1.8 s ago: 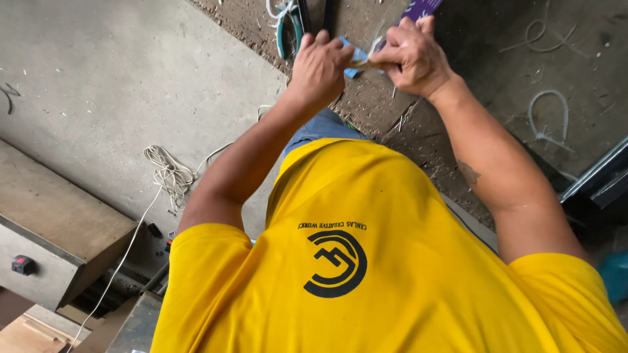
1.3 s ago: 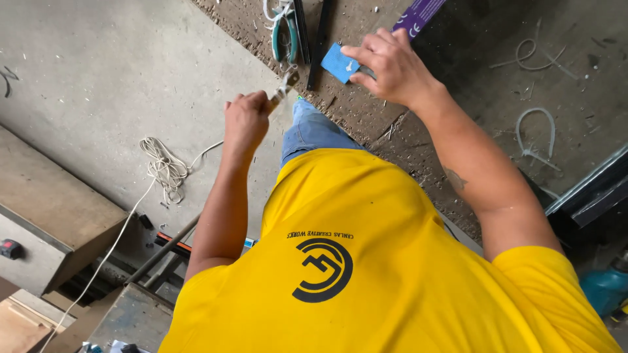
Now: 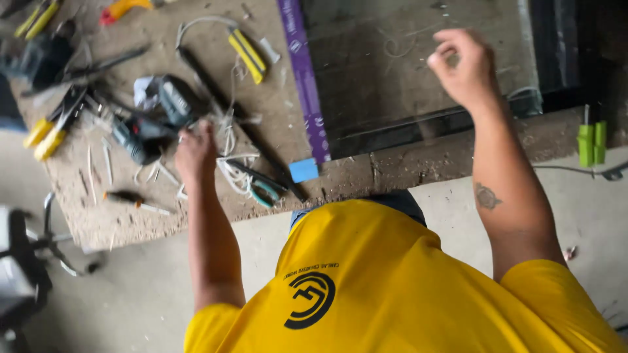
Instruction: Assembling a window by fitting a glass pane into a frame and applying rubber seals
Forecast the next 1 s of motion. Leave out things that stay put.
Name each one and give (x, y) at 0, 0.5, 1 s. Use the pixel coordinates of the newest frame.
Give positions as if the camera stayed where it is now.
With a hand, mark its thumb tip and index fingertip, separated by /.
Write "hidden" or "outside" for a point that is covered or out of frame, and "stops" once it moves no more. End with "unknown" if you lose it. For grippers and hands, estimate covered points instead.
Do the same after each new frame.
clear glass pane: (417, 69) (390, 49) (392, 35)
flat metal blade tool: (201, 120) (253, 111) (253, 111)
left hand: (204, 120)/(191, 136) (273, 100)/(287, 106) (271, 89)/(294, 98)
right hand: (435, 55)/(437, 37) (510, 0)/(518, 21) outside/(517, 18)

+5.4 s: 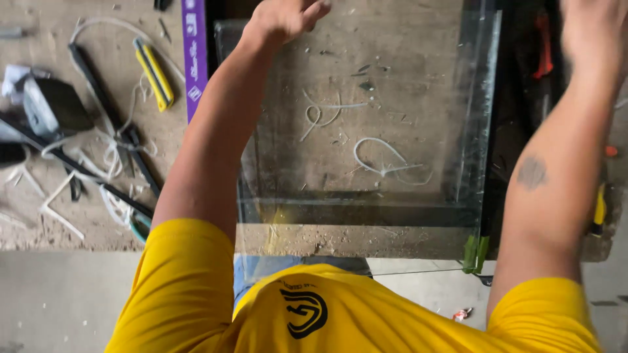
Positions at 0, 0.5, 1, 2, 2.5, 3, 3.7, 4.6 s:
clear glass pane: (358, 137) (359, 135) (358, 136) (353, 146) (354, 152) (355, 158) (350, 183) (357, 159)

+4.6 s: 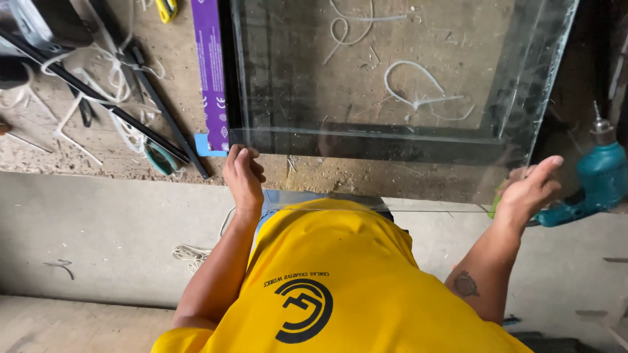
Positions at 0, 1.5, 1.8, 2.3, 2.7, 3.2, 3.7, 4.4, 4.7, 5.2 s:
clear glass pane: (392, 88) (388, 15) (391, 17) (384, 23) (381, 20) (386, 38) (368, 70) (378, 27) (366, 69) (351, 105)
left hand: (243, 153)/(257, 161) (219, 62)/(230, 74) (221, 53)/(231, 68) (225, 53)/(227, 65) (219, 48)/(230, 63) (207, 62)/(206, 61) (341, 190)/(350, 153) (329, 153)/(342, 132) (316, 170)/(326, 154) (310, 221)/(324, 223)
right hand: (560, 161)/(520, 183) (570, 73)/(512, 109) (578, 63)/(520, 99) (543, 64)/(516, 99) (533, 69)/(513, 103) (532, 71)/(514, 101) (525, 73)/(514, 100) (519, 73)/(504, 98) (500, 105)/(486, 124) (486, 139)/(473, 155)

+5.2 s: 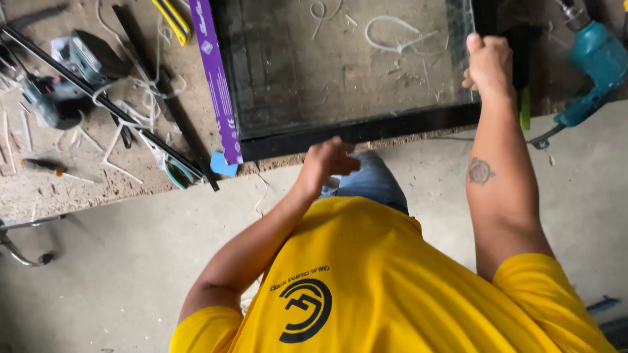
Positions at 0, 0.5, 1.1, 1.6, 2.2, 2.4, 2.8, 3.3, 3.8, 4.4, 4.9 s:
clear glass pane: (348, 59) (349, 53) (347, 6) (349, 23) (349, 44) (346, 35) (348, 35) (339, 35) (334, 49) (348, 83) (349, 90)
black window frame with purple tape: (353, 64) (353, 64) (353, 64) (353, 64) (353, 64) (353, 64) (353, 64) (352, 38) (343, 53) (346, 87) (341, 94)
left hand: (341, 143)/(354, 152) (301, 119)/(309, 124) (295, 121)/(314, 117) (294, 122)/(312, 119) (292, 119)/(309, 116) (289, 118)/(307, 116) (284, 111)/(304, 110) (287, 107)/(305, 105) (284, 121)/(299, 120) (290, 158)/(304, 157) (286, 160)/(304, 160)
right hand: (474, 36)/(469, 59) (478, 29)/(473, 57) (481, 25)/(480, 58) (481, 31)/(472, 51) (475, 137)/(451, 136) (467, 138)/(441, 133) (456, 137)/(442, 141) (372, 149)/(383, 115) (370, 142)/(362, 138) (380, 192)/(388, 181) (443, 188)/(427, 180)

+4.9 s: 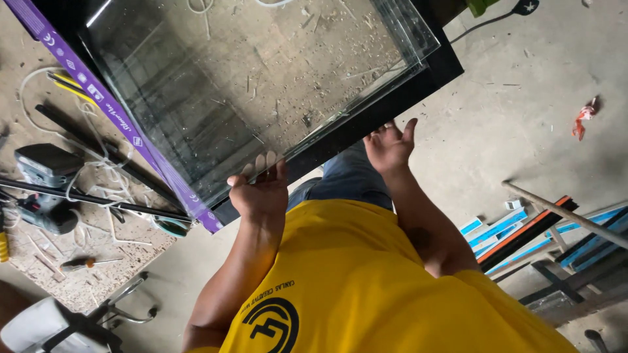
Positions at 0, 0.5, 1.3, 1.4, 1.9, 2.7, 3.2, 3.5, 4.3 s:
clear glass pane: (255, 78) (268, 86) (274, 90) (275, 85) (271, 86) (276, 99) (272, 98) (274, 105) (286, 100)
black window frame with purple tape: (255, 83) (268, 89) (274, 84) (274, 84) (274, 84) (274, 84) (274, 84) (274, 84) (281, 109)
left hand: (231, 181)/(249, 171) (233, 186)/(252, 178) (243, 187)/(262, 180) (241, 187)/(260, 178) (248, 192)/(268, 185) (345, 153)/(356, 132) (328, 153)/(360, 134) (326, 165)/(337, 154) (142, 212)/(165, 184)
right hand: (417, 122)/(392, 124) (390, 108)/(371, 119) (382, 97)/(359, 88) (384, 80)/(351, 66) (372, 62)/(342, 59) (382, 59)/(336, 84) (378, 52)/(328, 76) (376, 60)/(324, 76) (357, 67)/(311, 97)

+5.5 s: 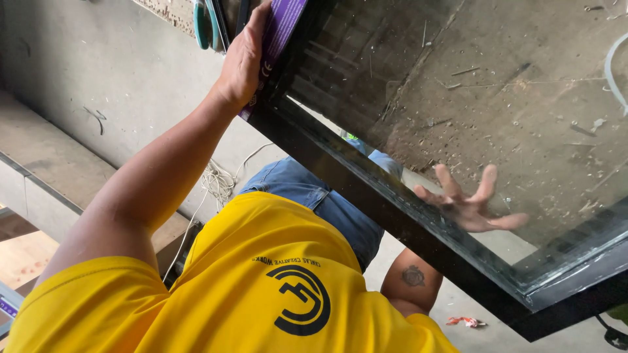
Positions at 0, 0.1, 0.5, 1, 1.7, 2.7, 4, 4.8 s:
clear glass pane: (471, 113) (470, 114) (472, 118) (475, 130) (482, 95) outside stops
black window frame with purple tape: (461, 123) (460, 124) (469, 123) (469, 123) (469, 123) (537, 91) outside outside
left hand: (252, 32)/outside (253, 37)/(266, 1) (326, 120)/(341, 58) (438, 106)/(473, 39) (499, 131)/(565, 78) outside outside unknown
right hand: (531, 220)/(494, 166) (532, 215)/(505, 167) (532, 227)/(500, 168) (530, 227)/(500, 167) (523, 216)/(491, 163) outside outside unknown

